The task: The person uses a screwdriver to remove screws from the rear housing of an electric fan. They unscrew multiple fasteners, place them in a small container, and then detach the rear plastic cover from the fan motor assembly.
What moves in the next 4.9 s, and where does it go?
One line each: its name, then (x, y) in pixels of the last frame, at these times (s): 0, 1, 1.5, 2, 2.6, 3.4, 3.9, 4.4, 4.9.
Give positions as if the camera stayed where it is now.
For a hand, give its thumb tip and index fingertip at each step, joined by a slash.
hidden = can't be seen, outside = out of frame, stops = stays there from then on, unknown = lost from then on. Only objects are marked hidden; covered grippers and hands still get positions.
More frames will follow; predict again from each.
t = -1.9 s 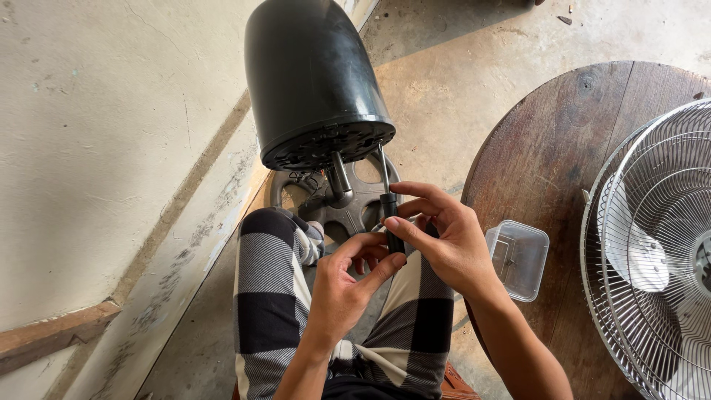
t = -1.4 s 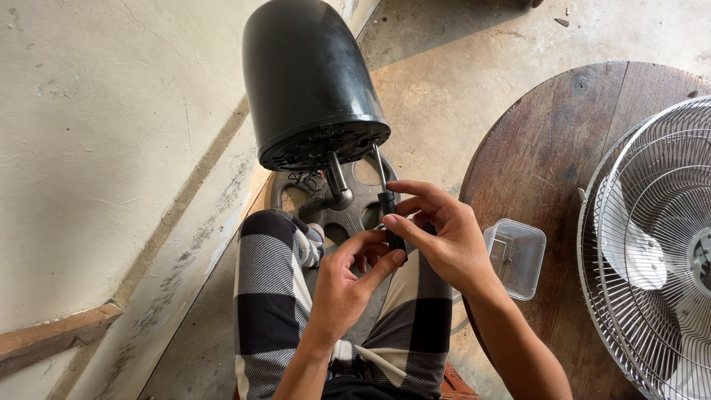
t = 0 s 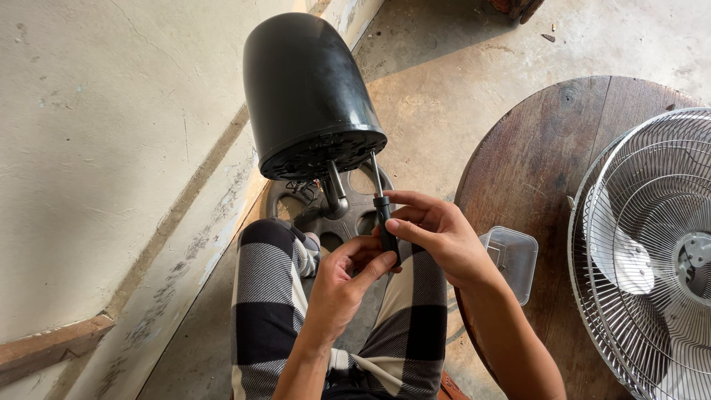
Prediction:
left hand: (391, 258)/(394, 247) (400, 265)/(399, 259) (397, 261)/(399, 257) (350, 205)/(354, 210) (337, 196)/(343, 203) (395, 270)/(388, 265) (388, 265)/(391, 263) (394, 268)/(397, 271) (401, 272)/(387, 270)

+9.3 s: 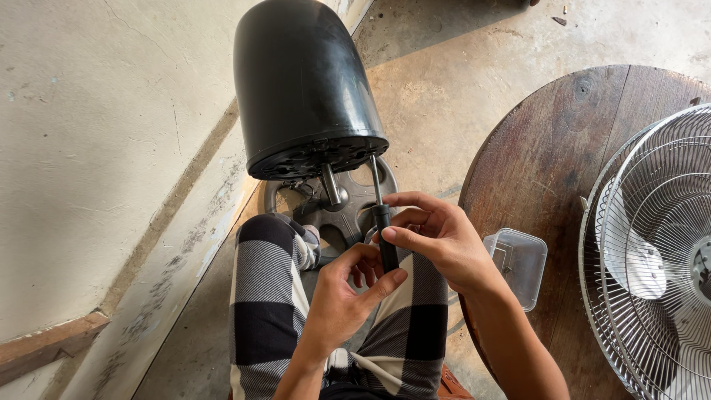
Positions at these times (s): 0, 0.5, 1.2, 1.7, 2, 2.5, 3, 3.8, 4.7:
black-handled screwdriver: (382, 216) (385, 215) (384, 217) (384, 217) (383, 216) (385, 218) (395, 218) (405, 216) (416, 212)
left hand: (403, 280)/(389, 270) (397, 274)/(402, 273) (398, 275)/(390, 254) (387, 268)/(397, 252) (397, 273)/(392, 254) (388, 267)/(397, 253) (359, 197)/(384, 174) (345, 190)/(368, 171) (347, 179)/(381, 163)
right hand: (389, 233)/(384, 202) (387, 233)/(385, 202) (389, 233)/(387, 202) (392, 228)/(382, 203) (389, 231)/(385, 203) (389, 238)/(383, 229) (398, 230)/(395, 222) (410, 227)/(393, 213) (405, 230)/(414, 195)

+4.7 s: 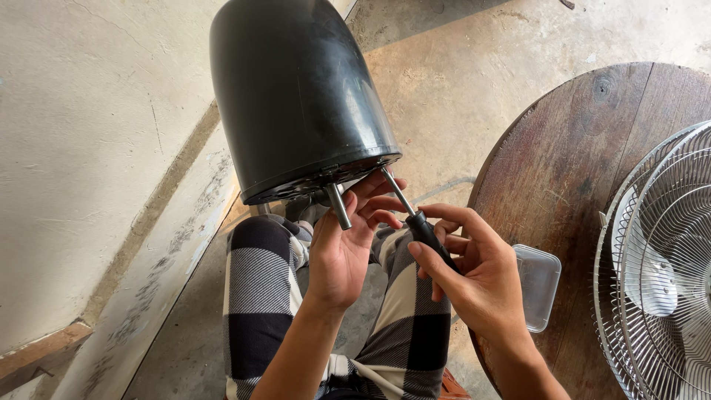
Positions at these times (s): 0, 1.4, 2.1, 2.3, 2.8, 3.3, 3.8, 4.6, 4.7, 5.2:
black-handled screwdriver: (421, 229) (423, 219) (418, 220) (414, 220) stops
left hand: (345, 195)/(383, 175) (374, 173)/(387, 170) (376, 174)/(385, 166) (372, 174)/(384, 166) (383, 186)/(387, 176) (382, 182)/(391, 178) (374, 172)/(384, 166) (376, 170)/(386, 164) (376, 171)/(385, 164) (391, 191)/(396, 183)
right hand: (410, 248)/(419, 209) (415, 237)/(428, 206) (414, 236)/(416, 204) (410, 240)/(417, 207) (402, 245)/(415, 210) (412, 251)/(406, 225) (406, 255)/(407, 232) (408, 258)/(410, 224) stops

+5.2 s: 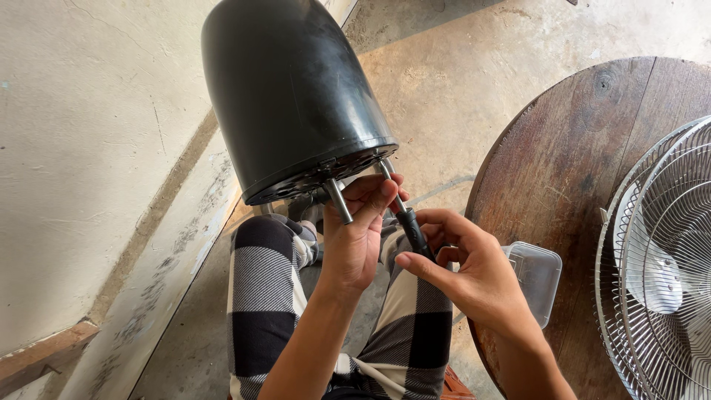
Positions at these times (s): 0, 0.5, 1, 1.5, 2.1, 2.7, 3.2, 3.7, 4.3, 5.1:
black-handled screwdriver: (408, 221) (402, 226) (410, 220) (407, 221) (411, 220) (406, 222) (417, 216) (416, 217) (421, 215) (411, 217)
left hand: (387, 190)/(393, 182) (373, 178)/(387, 165) (371, 169)/(383, 160) (369, 170)/(378, 160) (392, 192)/(397, 186) (383, 190)/(397, 188) (372, 171)/(386, 163) (370, 172)/(378, 163) (371, 169)/(380, 163) (370, 176)/(381, 166)
right hand: (402, 261)/(409, 226) (405, 258)/(404, 232) (404, 255)/(406, 226) (411, 255)/(408, 223) (404, 261)/(417, 223) (408, 258)/(411, 226) (415, 239)/(422, 222) (425, 230)/(412, 217) (413, 230)/(413, 220) (408, 235)/(407, 214)

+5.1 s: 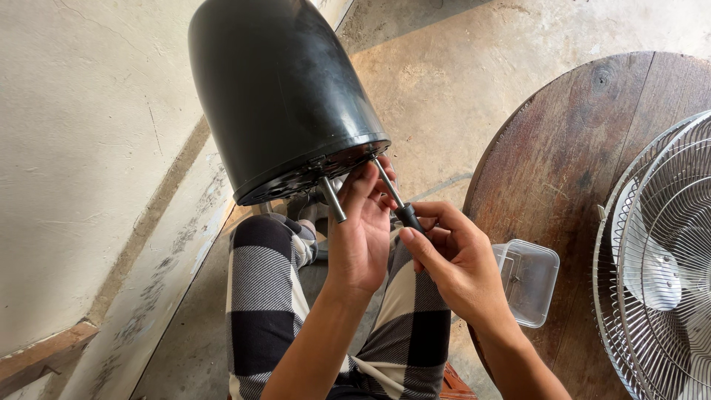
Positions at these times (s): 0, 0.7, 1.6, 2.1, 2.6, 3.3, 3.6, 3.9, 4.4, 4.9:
black-handled screwdriver: (408, 217) (402, 220) (402, 219) (400, 221) (382, 235) (367, 242) (379, 232) (383, 230) (389, 230) (388, 227)
left hand: (366, 175)/(377, 165) (372, 180)/(385, 180) (376, 179)/(391, 172) (339, 172)/(379, 169) (318, 183)/(359, 175) (318, 182)/(356, 177) (354, 178)/(368, 169) (355, 175)/(368, 166) (356, 179)/(370, 176) (356, 176)/(378, 172)
right hand: (404, 234)/(404, 213) (410, 245)/(403, 222) (404, 261)/(401, 223) (395, 269)/(400, 237) (393, 270)/(371, 245) (366, 283)/(361, 255) (375, 277)/(382, 243) (377, 277)/(385, 241) (385, 264)/(385, 255) (395, 260)/(383, 244)

